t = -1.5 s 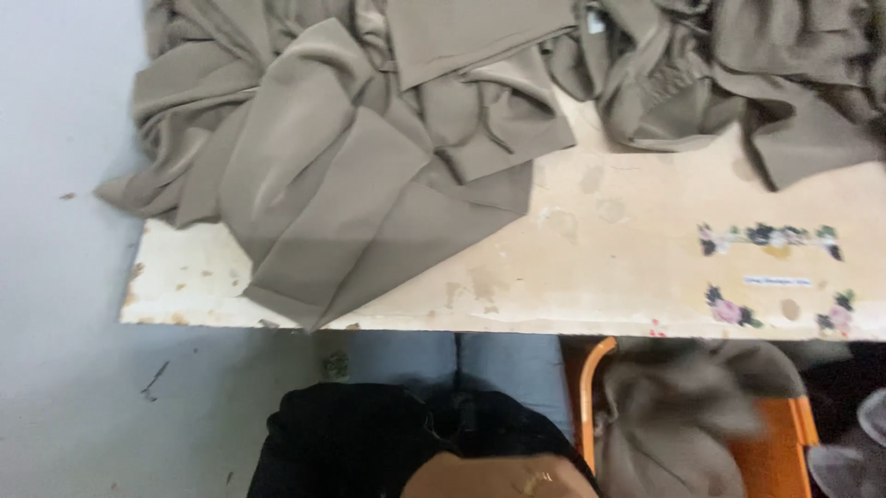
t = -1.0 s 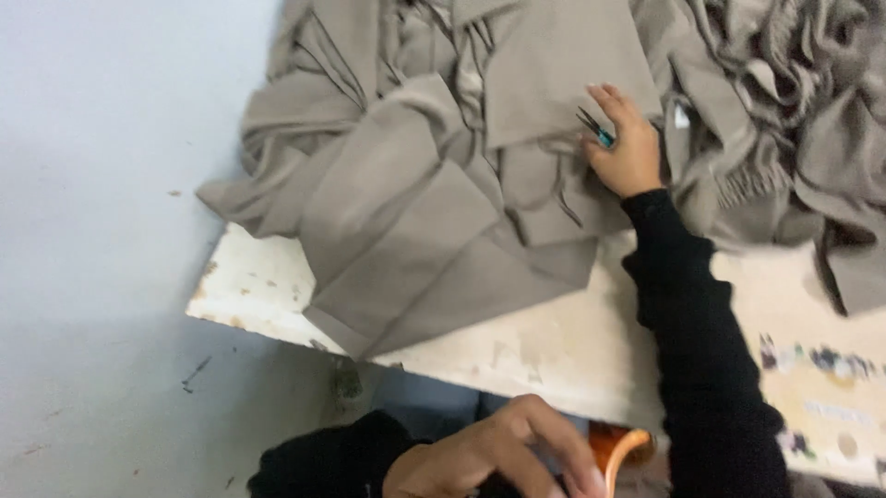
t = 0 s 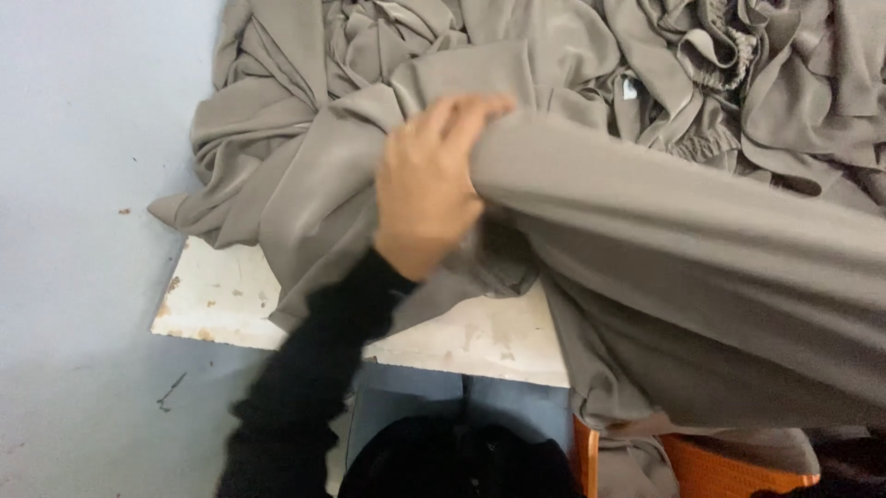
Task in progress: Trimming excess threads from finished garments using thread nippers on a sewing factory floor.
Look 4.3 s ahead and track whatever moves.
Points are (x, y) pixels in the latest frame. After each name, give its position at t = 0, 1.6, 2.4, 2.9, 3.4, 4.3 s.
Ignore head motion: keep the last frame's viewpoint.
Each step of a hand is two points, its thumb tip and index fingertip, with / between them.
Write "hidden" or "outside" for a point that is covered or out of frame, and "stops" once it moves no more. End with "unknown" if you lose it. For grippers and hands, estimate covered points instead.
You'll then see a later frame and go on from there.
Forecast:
teal-handled thread nippers: hidden hidden (524, 249) (650, 196) (669, 189) (704, 176)
taupe garment: (664, 263) (652, 160) (495, 180) (502, 188) (520, 210) (525, 178)
left hand: (467, 167)/(506, 109) (516, 187)/(524, 142) (475, 278)/(480, 248) (362, 172)/(383, 145) (333, 154)/(340, 148) (438, 169)/(413, 123)
right hand: (749, 476)/(743, 467) (772, 240)/(770, 226) (519, 271)/(523, 241) (641, 211)/(651, 171) (770, 165)/(769, 164) (691, 157)/(711, 136)

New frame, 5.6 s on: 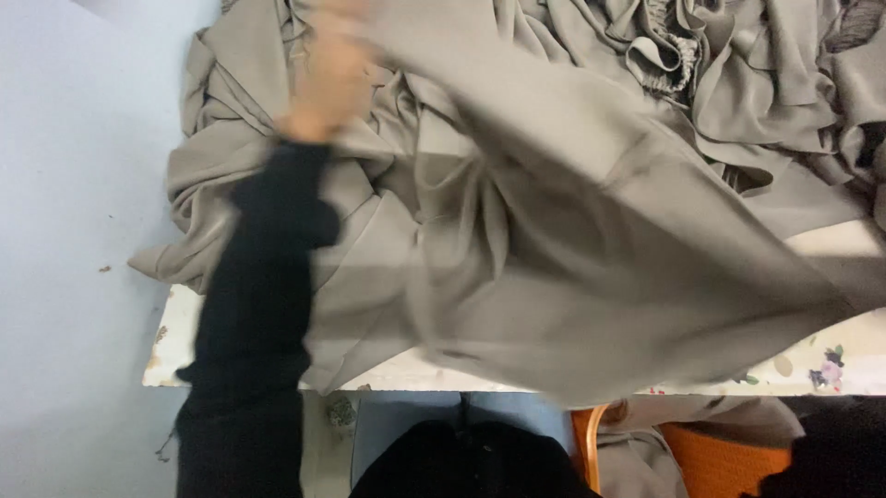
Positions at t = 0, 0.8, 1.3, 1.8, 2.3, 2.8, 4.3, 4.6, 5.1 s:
teal-handled thread nippers: hidden (548, 174) (595, 174) (592, 201) (572, 192) (504, 251) (500, 215) (498, 216) (490, 216)
taupe garment: (581, 242) (475, 258) (487, 246) (488, 255) (490, 267) (479, 279) stops
left hand: (396, 63)/(410, 24) (395, 180)/(393, 161) (428, 173)/(425, 169) (444, 202)/(399, 207) (447, 196)/(446, 216) (480, 231)/(441, 229) (456, 216)/(435, 216) stops
right hand: (827, 361)/(808, 326) (530, 174)/(531, 152) (562, 168)/(567, 159) (547, 203)/(555, 181) (541, 191)/(545, 179) (494, 226)/(488, 216) (497, 216)/(498, 205) stops

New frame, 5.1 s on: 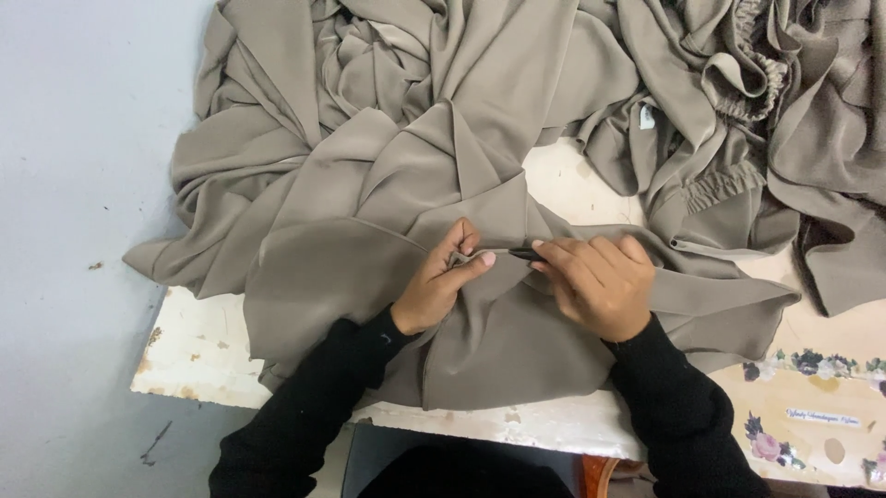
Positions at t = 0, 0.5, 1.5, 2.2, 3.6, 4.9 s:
teal-handled thread nippers: (529, 255) (562, 255) (535, 253) (556, 252) (534, 256) (530, 258)
left hand: (489, 252)/(467, 250) (487, 244)/(455, 235) (476, 249)/(474, 231) (476, 241)/(470, 216) (474, 251)/(474, 222) (479, 258)/(480, 218)

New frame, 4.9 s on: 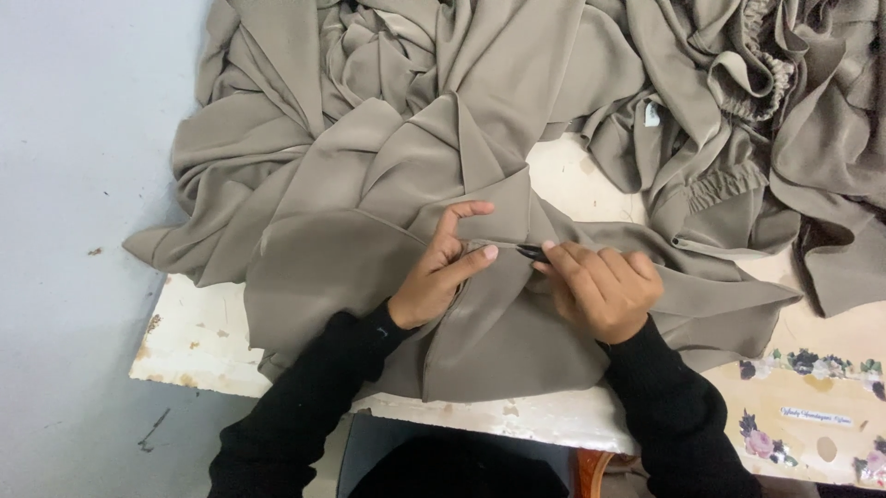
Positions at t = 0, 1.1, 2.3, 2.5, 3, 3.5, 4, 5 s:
teal-handled thread nippers: (534, 253) (532, 258) (614, 266) (612, 265) (595, 244) (616, 244) (616, 255) (624, 257)
taupe garment: (505, 315) (510, 316) (510, 309) (510, 309) (509, 303) (511, 300) (520, 304) (534, 313)
left hand: (483, 252)/(485, 213) (492, 254)/(492, 210) (491, 246)/(469, 237) (471, 242)/(463, 229) (454, 230)/(458, 227) (443, 218)/(448, 215) (460, 229)/(454, 219) (510, 271)/(462, 277)
right hand: (543, 258)/(547, 247) (540, 255)/(542, 250) (567, 252)/(573, 258) (567, 250)/(574, 257) (591, 232)/(602, 228) (599, 216)/(599, 209) (573, 227)/(581, 228) (593, 252)/(606, 257)

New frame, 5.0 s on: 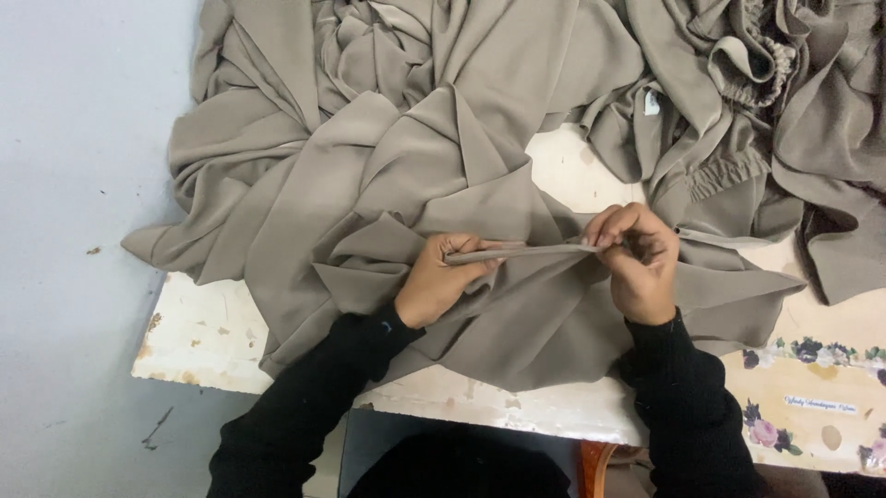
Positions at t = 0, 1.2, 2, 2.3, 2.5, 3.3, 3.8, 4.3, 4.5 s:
teal-handled thread nippers: (623, 246) (556, 293) (551, 251) (541, 247) (537, 253) (530, 258) (543, 262) (566, 257) (574, 274)
taupe garment: (533, 304) (521, 319) (515, 308) stops
left hand: (508, 262)/(460, 269) (528, 267)/(471, 288) (487, 249)/(484, 223) (490, 248)/(488, 217) (492, 252)/(491, 218) (497, 260)/(501, 222) (500, 262)/(503, 224) (501, 258)/(503, 228) (518, 273)/(507, 249)
right hand: (591, 242)/(604, 246) (533, 250)/(532, 251) (542, 252)/(552, 235) (551, 248)/(551, 238) (545, 252)/(546, 242) (543, 256)/(540, 248) (536, 263)/(541, 249) (541, 253)/(557, 236) (564, 249)/(553, 248)

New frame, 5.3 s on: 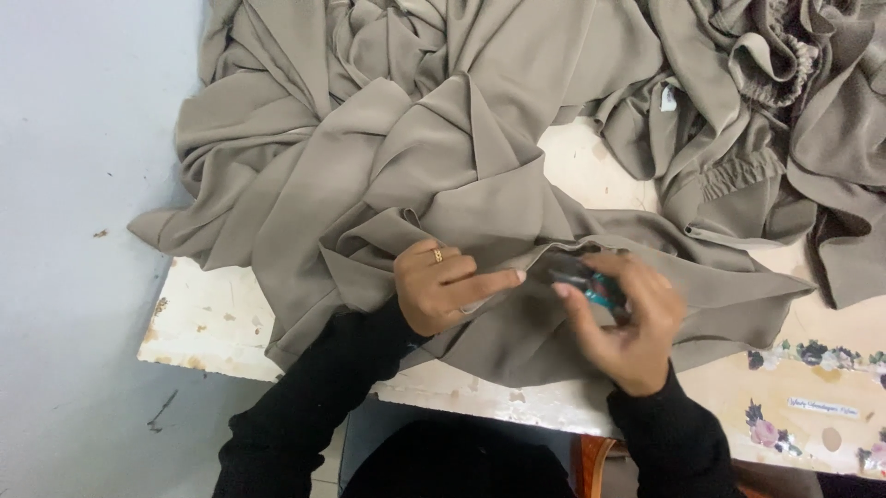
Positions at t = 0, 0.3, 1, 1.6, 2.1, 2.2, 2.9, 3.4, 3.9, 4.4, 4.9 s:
teal-handled thread nippers: (588, 288) (559, 291) (574, 298) (563, 296) (546, 296) (544, 295) (642, 261) (578, 268) (552, 265) (562, 273) (553, 268)
left hand: (505, 270)/(522, 274) (499, 277)/(526, 281) (537, 288)/(535, 267) (501, 269)/(510, 292) (503, 271)/(514, 295) (502, 269)/(513, 297) (517, 258)/(468, 259) (527, 240)/(482, 250) (529, 243)/(494, 255) (536, 243)/(497, 258) (534, 253)/(497, 262)
right hand: (557, 284)/(580, 265) (533, 290)/(552, 275) (550, 270)/(550, 276) (535, 295)/(551, 274) (526, 295)/(539, 277) (526, 297)/(538, 279) (597, 256)/(611, 254) (561, 262)/(579, 240) (559, 265)/(564, 252) stops

